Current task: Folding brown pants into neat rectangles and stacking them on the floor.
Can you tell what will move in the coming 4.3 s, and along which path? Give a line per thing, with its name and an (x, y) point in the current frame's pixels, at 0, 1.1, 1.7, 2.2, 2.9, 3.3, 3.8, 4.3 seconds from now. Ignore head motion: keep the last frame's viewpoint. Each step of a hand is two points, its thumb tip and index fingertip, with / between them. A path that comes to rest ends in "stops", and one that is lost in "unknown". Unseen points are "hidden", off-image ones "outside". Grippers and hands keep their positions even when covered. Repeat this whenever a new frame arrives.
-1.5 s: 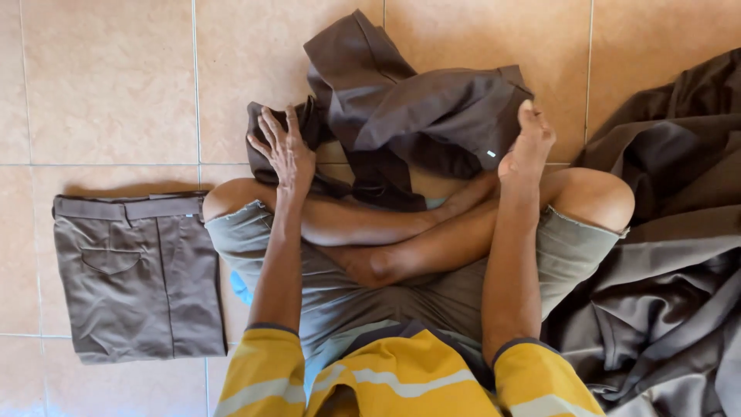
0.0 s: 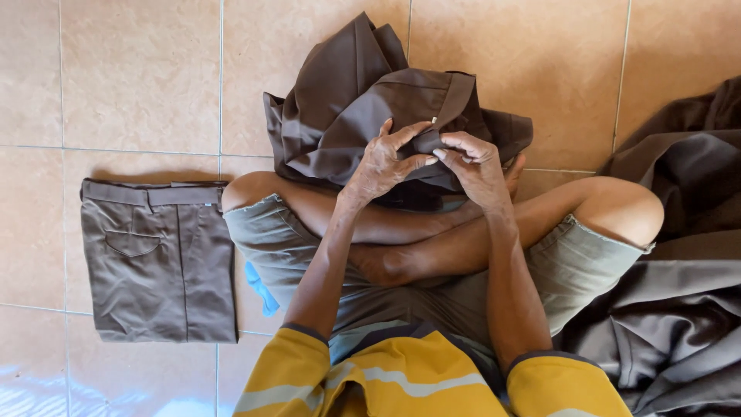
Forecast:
brown pants: (382, 110) (366, 111) (410, 92) (401, 98) (399, 99) (405, 97) (387, 97) (402, 108)
left hand: (435, 161)/(431, 124) (304, 107)/(307, 111) (317, 13)/(319, 3) (401, 102)/(401, 103) (448, 104)/(456, 88) (459, 120)/(471, 117) (453, 112)/(445, 98) (476, 140)/(473, 121)
right hand: (438, 153)/(438, 141) (478, 145)/(511, 101) (552, 97)/(563, 85) (422, 164)/(451, 189) (463, 149)/(464, 136) (471, 141)/(472, 132) (410, 176)/(424, 170) (371, 169)/(373, 159)

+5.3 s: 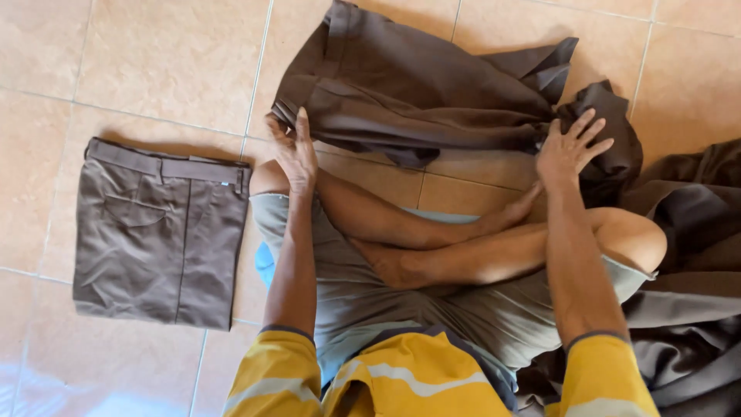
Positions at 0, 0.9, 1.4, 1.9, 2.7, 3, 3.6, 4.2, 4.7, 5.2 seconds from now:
brown pants: (446, 98) (435, 91) (456, 95) (468, 107) (462, 106) (467, 102) (468, 101) (470, 101) (493, 102) (505, 85)
left hand: (295, 113)/(285, 118) (267, 113)/(263, 116) (261, 111)/(252, 118) (254, 110)/(253, 112) (258, 111)/(257, 116) (258, 109)/(255, 114) (257, 111)/(255, 118) (257, 116)/(256, 120) (486, 144)/(492, 107) (397, 89)/(407, 68)
right hand: (551, 135)/(553, 124) (557, 118)/(557, 126) (542, 144)/(555, 141) (543, 151)/(545, 155) (507, 168)/(505, 164) (464, 158)/(466, 155) (502, 138)/(499, 134) (534, 125)/(532, 125) (525, 126)/(526, 124) (521, 126)/(526, 120)

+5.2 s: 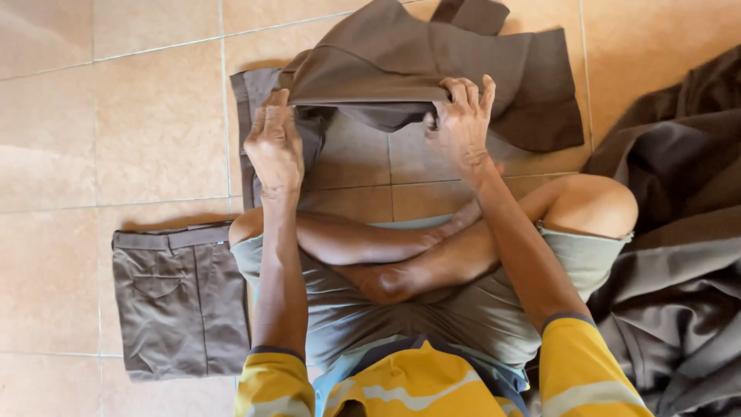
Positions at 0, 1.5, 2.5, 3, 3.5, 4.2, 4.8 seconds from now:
brown pants: (394, 81) (329, 121) (342, 112) (343, 132) (340, 133) (345, 138) (347, 125)
left hand: (285, 112)/(283, 91) (220, 175)/(218, 168) stops
right hand: (434, 113)/(438, 106) (483, 102)/(475, 91) (524, 63)/(535, 60) (502, 112)/(502, 102) (467, 130)/(484, 125) (493, 129)/(508, 114) (529, 76)/(533, 77)

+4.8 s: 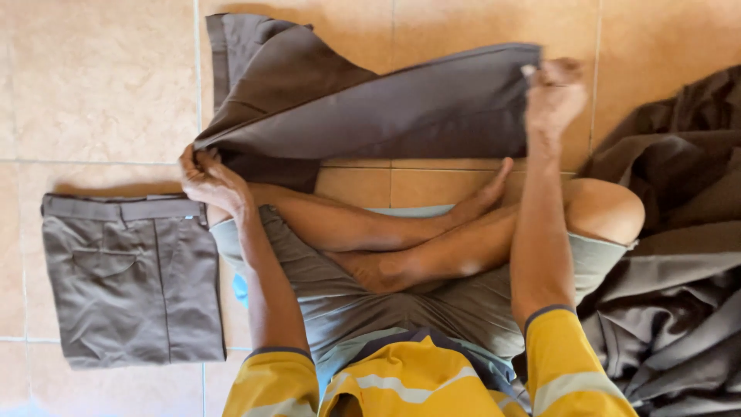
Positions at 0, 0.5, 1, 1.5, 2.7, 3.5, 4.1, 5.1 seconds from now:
brown pants: (353, 104) (329, 58) (353, 89) (360, 84) (349, 86) (365, 90) (343, 94) (337, 98)
left hand: (200, 155)/(198, 142) (132, 85)/(133, 84) (213, 150)/(215, 144) (340, 159)/(340, 143) (341, 154)/(341, 152) (353, 159)/(348, 126) (363, 162)/(358, 135) (363, 165)/(361, 143)
right hand: (542, 69)/(546, 71) (609, 5)/(624, 21) (507, 110)/(511, 106) (517, 102)/(525, 105) (520, 93)/(528, 96) (529, 106)/(540, 101) (487, 102)/(504, 97) (470, 96)/(490, 86)

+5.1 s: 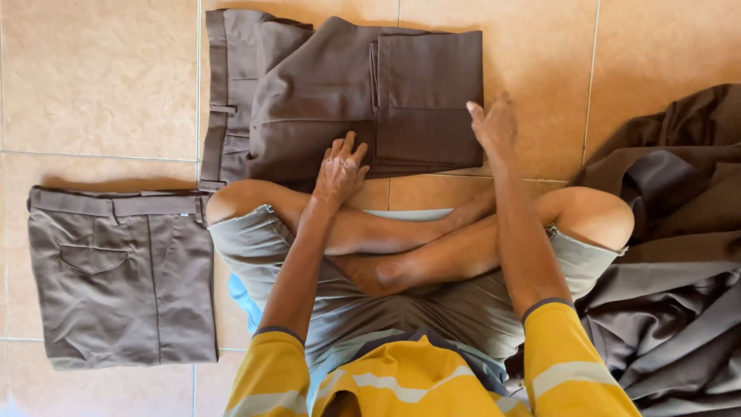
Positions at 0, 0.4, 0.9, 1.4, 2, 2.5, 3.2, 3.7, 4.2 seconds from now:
brown pants: (342, 102) (378, 100) (372, 101) (359, 99) (324, 95) (327, 101) (347, 99) (360, 105) (348, 104)
left hand: (365, 169)/(364, 147) (371, 169)/(368, 153) (372, 164)/(363, 138) (358, 140)/(325, 106) (287, 115)/(254, 98) (335, 132)/(322, 137) (350, 135)/(343, 133) (332, 148)/(300, 126) (358, 138)/(350, 133)
right hand: (471, 107)/(490, 99) (517, 93)/(544, 86) (439, 108)/(448, 105) (508, 95)/(530, 95) (490, 92)/(493, 108) (473, 109)/(487, 113) (494, 117)/(512, 116) (534, 116)/(537, 114) (523, 119)/(537, 118)

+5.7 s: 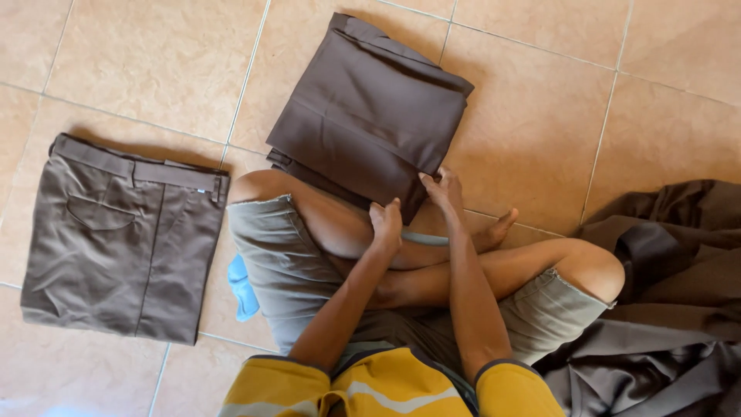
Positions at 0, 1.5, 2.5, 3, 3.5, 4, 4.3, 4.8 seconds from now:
brown pants: (370, 116) (375, 113) (410, 117) (424, 130) (379, 111) (396, 104) (399, 118) (414, 117)
left hand: (396, 196)/(372, 202) (427, 205)/(404, 174) (338, 145)/(326, 145) (365, 148)/(344, 150) (344, 60)/(341, 47) (425, 160)/(434, 141) (403, 186)/(403, 175) (337, 158)/(318, 151)
right hand: (421, 173)/(430, 173) (464, 98)/(458, 91) (476, 157)/(489, 161) (496, 167)/(516, 163) (459, 175)/(470, 164) (455, 170)/(445, 179) (418, 185)/(432, 194) (451, 169)/(472, 155)

